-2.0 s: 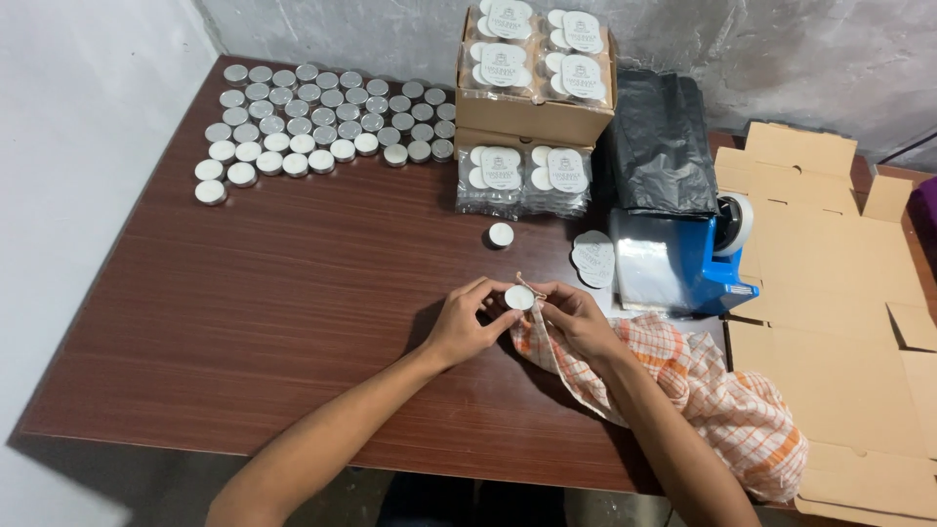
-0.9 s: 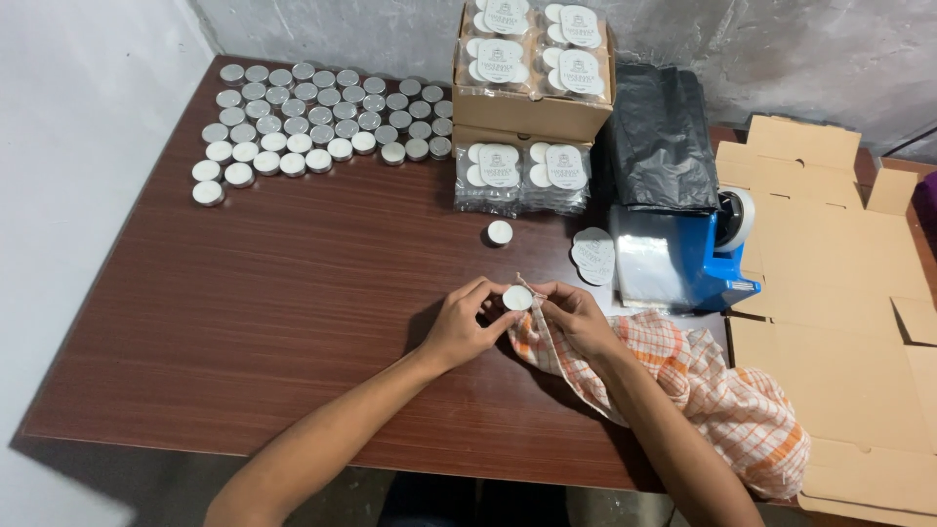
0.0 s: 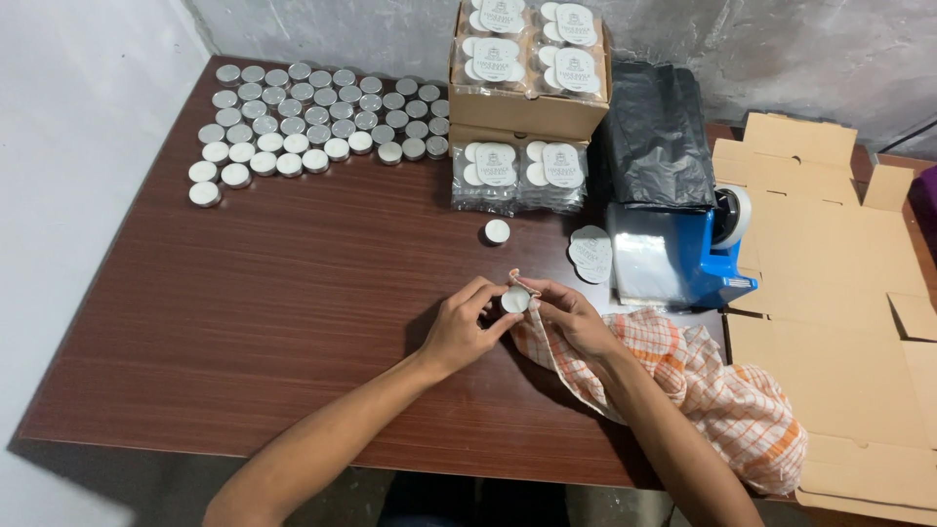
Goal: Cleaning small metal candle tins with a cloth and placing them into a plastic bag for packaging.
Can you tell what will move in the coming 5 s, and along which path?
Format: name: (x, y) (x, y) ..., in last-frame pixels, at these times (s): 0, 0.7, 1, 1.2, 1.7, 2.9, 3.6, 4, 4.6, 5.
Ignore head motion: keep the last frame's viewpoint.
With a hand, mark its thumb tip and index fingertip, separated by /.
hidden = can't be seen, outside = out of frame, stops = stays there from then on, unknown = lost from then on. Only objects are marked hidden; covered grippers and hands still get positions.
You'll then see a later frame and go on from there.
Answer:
white tealight candle in metal tin: (515, 300) (518, 296) (515, 296) (515, 298) (515, 294) (499, 232) stops
white tealight candle in metal tin: (204, 193) (204, 193) (204, 193) (204, 193) (204, 193) (204, 193) (204, 193) (204, 193) (299, 189) (522, 280)
left hand: (521, 315)/(508, 291) (525, 310)/(514, 281) (522, 312)/(513, 282) (524, 312)/(513, 283) (522, 311)/(512, 281) (505, 249)/(489, 223) (275, 214)/(250, 204) (232, 204)/(177, 199) (314, 206)/(285, 183) (528, 299)/(520, 264)
right hand: (531, 300)/(518, 280) (536, 298)/(522, 277) (536, 299)/(526, 281) (532, 299)/(520, 278) (532, 295)/(531, 288) (531, 293)/(528, 282) (529, 296)/(525, 284) (528, 295)/(522, 284) (537, 284)/(529, 262) (538, 284)/(529, 259)

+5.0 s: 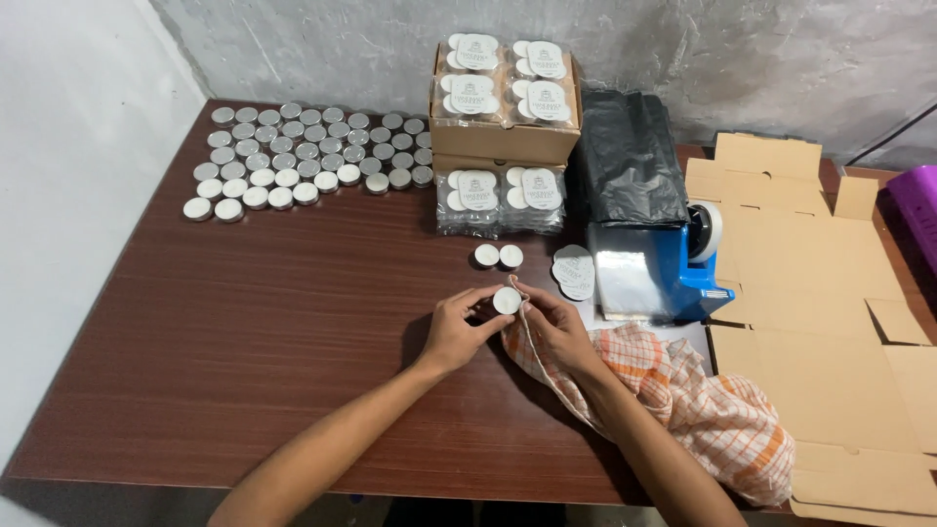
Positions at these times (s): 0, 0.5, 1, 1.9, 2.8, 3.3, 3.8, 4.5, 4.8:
right hand: (522, 303)/(513, 279) (511, 318)/(503, 285) (506, 322)/(500, 295) (506, 319)/(500, 298) (505, 320)/(500, 297) (513, 315)/(510, 307) (506, 322)/(499, 292) stops

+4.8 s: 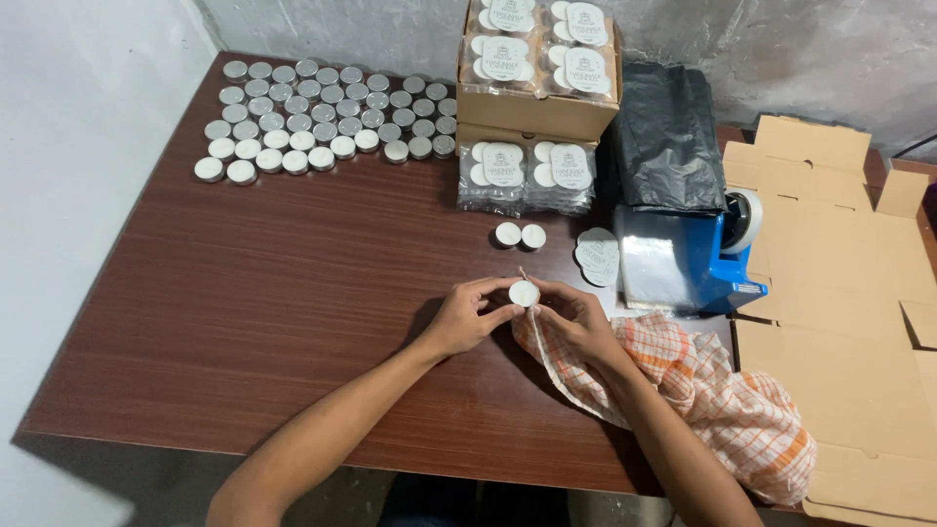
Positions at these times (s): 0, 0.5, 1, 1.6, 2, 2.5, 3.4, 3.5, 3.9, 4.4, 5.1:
left hand: (522, 308)/(523, 276) (521, 303)/(512, 276) (523, 307)/(522, 278) (523, 307)/(523, 279) (521, 308)/(522, 279) (524, 309)/(526, 279) (524, 309)/(523, 278) (525, 310)/(523, 278) (523, 309)/(520, 278) (528, 314)/(523, 279) (512, 432)/(596, 416)
right hand: (528, 307)/(522, 280) (537, 294)/(532, 285) (531, 304)/(524, 279) (533, 305)/(526, 290) (538, 299)/(532, 290) (530, 308)/(525, 287) (531, 308)/(524, 281) (533, 307)/(525, 281) (536, 300)/(528, 286) (538, 294)/(527, 274) (542, 294)/(529, 280)

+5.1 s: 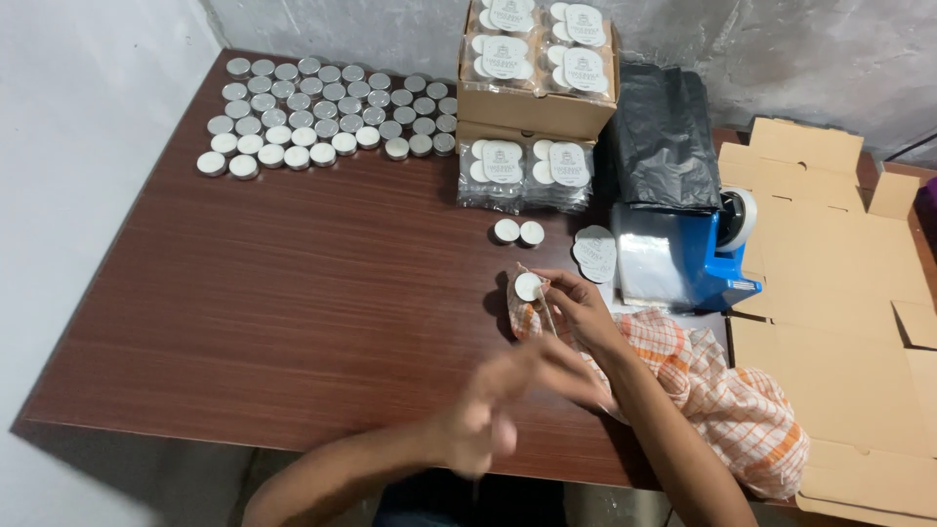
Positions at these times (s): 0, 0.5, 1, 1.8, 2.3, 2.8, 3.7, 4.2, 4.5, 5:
right hand: (541, 289)/(528, 275) (539, 290)/(527, 271) (540, 289)/(528, 272) (537, 293)/(527, 270) (528, 299)/(523, 275) (522, 300)/(519, 274) (524, 301)/(523, 283) (524, 298)/(522, 280) (524, 299)/(521, 274) (532, 297)/(527, 282)

